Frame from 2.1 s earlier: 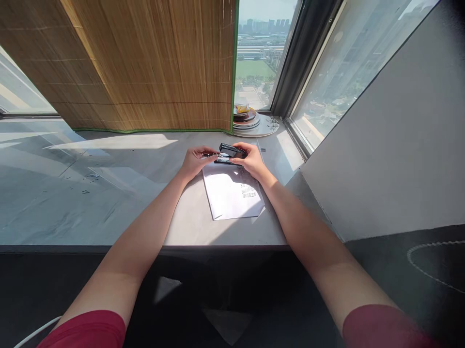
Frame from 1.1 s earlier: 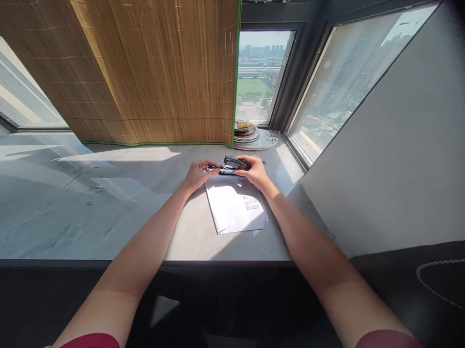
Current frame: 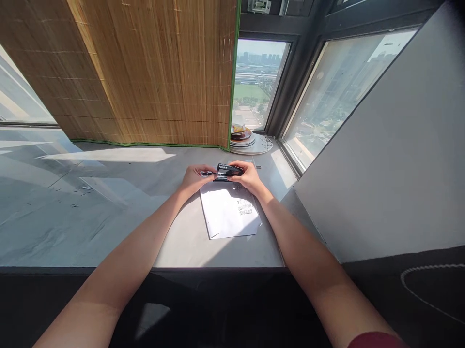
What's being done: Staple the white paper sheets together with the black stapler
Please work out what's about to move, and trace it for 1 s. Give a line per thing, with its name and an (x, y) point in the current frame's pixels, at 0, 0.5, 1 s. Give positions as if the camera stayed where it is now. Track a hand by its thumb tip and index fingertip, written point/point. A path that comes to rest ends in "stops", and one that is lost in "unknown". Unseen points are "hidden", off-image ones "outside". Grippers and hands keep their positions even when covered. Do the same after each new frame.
left hand: (219, 175)/(217, 173) (219, 175)/(217, 172) (218, 173)/(212, 164)

